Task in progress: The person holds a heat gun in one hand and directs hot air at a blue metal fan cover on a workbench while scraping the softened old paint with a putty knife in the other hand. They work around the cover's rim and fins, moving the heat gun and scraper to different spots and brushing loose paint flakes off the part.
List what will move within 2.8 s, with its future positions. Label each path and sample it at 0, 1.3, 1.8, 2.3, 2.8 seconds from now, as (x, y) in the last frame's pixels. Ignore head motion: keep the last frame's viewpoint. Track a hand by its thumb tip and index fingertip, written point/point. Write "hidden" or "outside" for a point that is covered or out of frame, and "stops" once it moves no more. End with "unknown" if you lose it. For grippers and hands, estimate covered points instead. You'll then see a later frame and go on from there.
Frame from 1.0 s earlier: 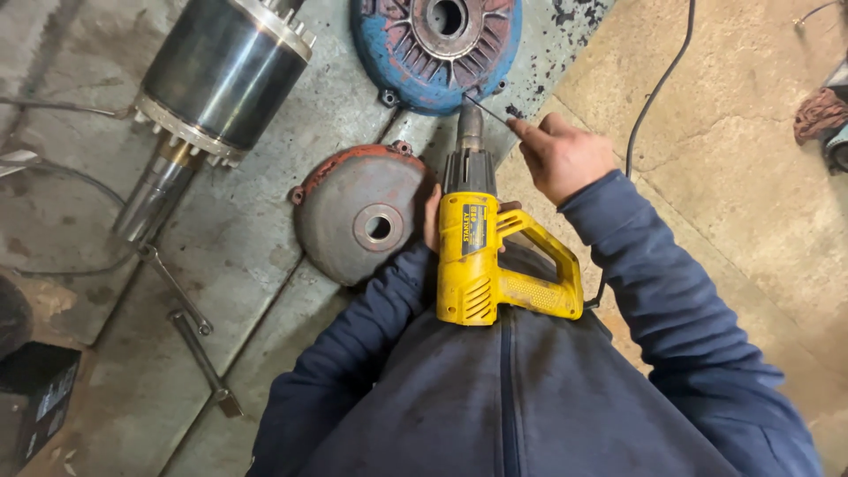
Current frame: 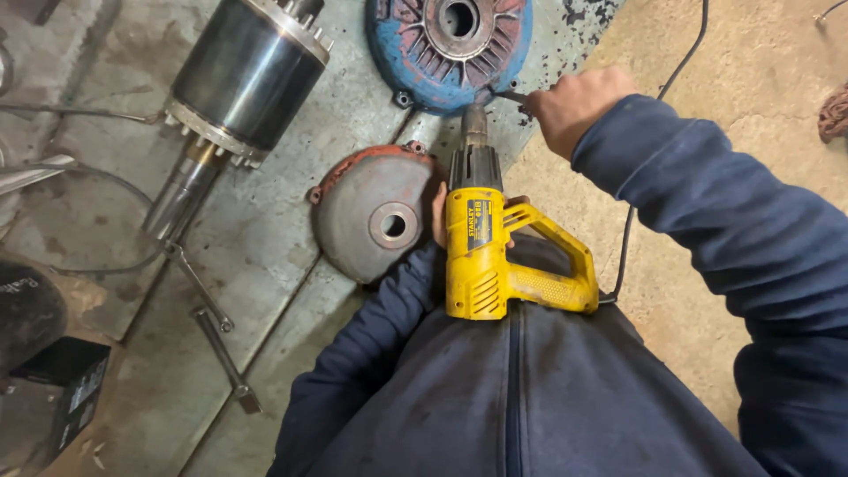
yellow Stanley heat gun: (477, 232) (495, 230) (496, 225) (495, 222) (484, 230)
metal scraper knife: (519, 98) hidden hidden (516, 125) (513, 129)
left hand: (439, 182)/(505, 200) (461, 176)/(519, 197) (459, 172)/(519, 193) (458, 172)/(514, 189) (449, 177)/(508, 199)
right hand: (536, 106)/(539, 101) (526, 95)/(528, 91) (548, 87)/(550, 82) (521, 135)/(534, 123) (523, 154)/(528, 135)

